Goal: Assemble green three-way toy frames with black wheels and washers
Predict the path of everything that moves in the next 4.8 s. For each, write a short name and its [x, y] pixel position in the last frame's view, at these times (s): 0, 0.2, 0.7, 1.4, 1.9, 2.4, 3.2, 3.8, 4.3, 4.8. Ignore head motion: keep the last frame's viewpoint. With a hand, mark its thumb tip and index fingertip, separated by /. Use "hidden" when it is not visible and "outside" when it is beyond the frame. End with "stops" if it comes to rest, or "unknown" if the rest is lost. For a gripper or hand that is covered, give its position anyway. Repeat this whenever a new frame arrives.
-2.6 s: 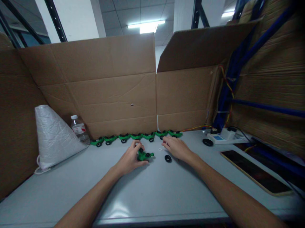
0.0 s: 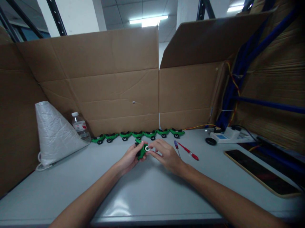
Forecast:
left hand: [144, 142]/[148, 145] [145, 143]/[150, 147] [146, 143]/[150, 149] [145, 143]/[148, 153] [146, 144]/[148, 157] [144, 142]/[149, 159] [148, 145]/[147, 155] [148, 146]/[148, 156] [147, 146]/[147, 152] [147, 144]/[145, 149]
right hand: [150, 153]/[148, 151] [151, 151]/[148, 149] [152, 149]/[149, 152] [149, 151]/[151, 152] [148, 154]/[150, 154] [148, 154]/[149, 150] [148, 152]/[153, 153] [147, 156]/[152, 156] [147, 156]/[151, 157] [153, 148]/[158, 149]

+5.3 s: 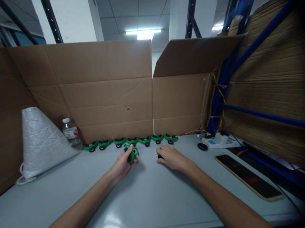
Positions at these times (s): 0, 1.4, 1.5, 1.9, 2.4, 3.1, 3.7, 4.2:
green three-way toy frame: [132, 154] [135, 152] [135, 152] [136, 153] [134, 152] [136, 158] [137, 159] [138, 155]
black toy wheel: [160, 156] [145, 154] [145, 153] [145, 155] [142, 152] [143, 155] [145, 154] [146, 157]
left hand: [135, 145]/[135, 153] [143, 156]/[142, 156] [142, 154]/[141, 155] [144, 157]/[144, 155] [140, 151]/[139, 158] [141, 152]/[141, 159] [141, 153]/[142, 160] [144, 160]/[144, 158]
right hand: [158, 162]/[158, 157] [143, 157]/[145, 155] [143, 159]/[144, 153] [146, 151]/[149, 163] [142, 160]/[145, 166] [142, 161]/[141, 155] [145, 157]/[145, 157] [145, 152]/[146, 160]

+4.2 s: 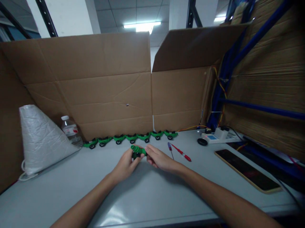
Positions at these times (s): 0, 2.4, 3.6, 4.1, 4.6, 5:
green three-way toy frame: [138, 151] [141, 164] [140, 163] [139, 164] [138, 161] [136, 151]
right hand: [145, 148]/[146, 156] [144, 157]/[143, 155] [142, 157]/[143, 154] [142, 159]/[142, 156] [143, 159]/[143, 155] [144, 154]/[142, 148]

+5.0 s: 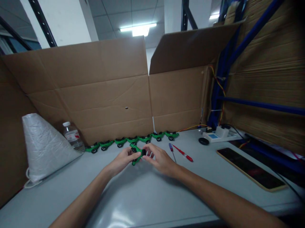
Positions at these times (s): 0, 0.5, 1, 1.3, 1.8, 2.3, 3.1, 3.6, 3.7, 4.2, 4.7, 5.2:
green three-way toy frame: [137, 154] [130, 155] [130, 158] [131, 158] [132, 157] [133, 159] [135, 163] [134, 161] [133, 160] [131, 160] [136, 161] [136, 162]
black toy wheel: [144, 152] [137, 152] [135, 154] [134, 155] [137, 154] [137, 157] [139, 160] [138, 159] [138, 157] [136, 156] [140, 158] [142, 159]
small white washer: hidden [157, 151] [150, 154] [144, 156] [146, 152] [143, 153] [140, 160] [138, 159] [138, 158] [136, 156] [141, 159] [142, 159]
left hand: [141, 154]/[141, 156] [136, 152]/[136, 150] [131, 152]/[135, 151] [131, 152]/[135, 153] [135, 155]/[136, 153] [134, 151]/[140, 153] [138, 151]/[141, 162] [136, 150]/[141, 159] [135, 149]/[141, 157] [135, 148]/[141, 151] [139, 151]/[144, 157] [140, 154]/[145, 157]
right hand: [145, 157]/[143, 151] [161, 150]/[155, 149] [154, 157]/[153, 157] [145, 157]/[144, 158] [146, 153]/[146, 154] [145, 153]/[143, 154] [142, 162]/[140, 164] [142, 163]/[138, 162] [142, 164]/[137, 160] [143, 167]/[136, 158] [144, 160]/[141, 162] [141, 161]/[146, 159]

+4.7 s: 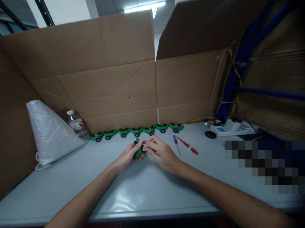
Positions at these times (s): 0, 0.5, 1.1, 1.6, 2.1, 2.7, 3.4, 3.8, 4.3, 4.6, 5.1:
green three-way toy frame: [139, 151] [139, 151] [140, 148] [142, 148] [147, 147] [147, 146] [145, 145] [145, 146] [142, 146] [143, 147] [146, 147]
black toy wheel: [143, 148] [145, 148] [146, 149] [145, 148] [150, 144] [150, 146] [149, 148] [148, 150] hidden hidden hidden
small white washer: [144, 149] [145, 149] [146, 149] [145, 148] [149, 144] hidden hidden hidden hidden hidden hidden
left hand: [142, 141]/[147, 147] [143, 144]/[148, 147] [143, 143]/[143, 151] [141, 143]/[140, 149] [146, 148]/[146, 137] [146, 150]/[148, 141] [143, 146]/[146, 142] [144, 146]/[146, 143] [146, 149]/[146, 142] [146, 151]/[146, 146] [148, 154]/[150, 145]
right hand: [147, 149]/[144, 152] [144, 150]/[149, 149] [145, 151]/[143, 147] [143, 149]/[142, 148] [147, 143]/[146, 147] [147, 143]/[142, 145] [147, 145]/[145, 143] [147, 146]/[145, 145] [150, 140]/[149, 138] [147, 146]/[145, 138] [148, 148]/[143, 140]

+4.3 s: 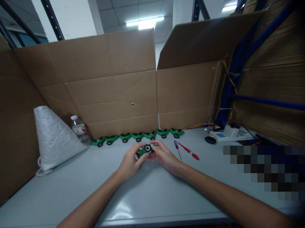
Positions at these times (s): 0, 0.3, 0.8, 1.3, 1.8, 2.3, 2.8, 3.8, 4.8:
left hand: [148, 154]/[148, 147] [148, 156]/[148, 151] [150, 159]/[152, 150] [148, 157]/[153, 147] [144, 150]/[142, 143] [146, 152]/[145, 144] [145, 152]/[139, 147] [146, 152]/[141, 144] [146, 149]/[143, 147]
right hand: [152, 145]/[151, 143] [150, 151]/[147, 143] [151, 153]/[145, 144] [150, 151]/[147, 143] [156, 143]/[153, 138] [152, 148]/[152, 145] [150, 151]/[152, 152] [152, 149]/[154, 150] [151, 152]/[154, 154]

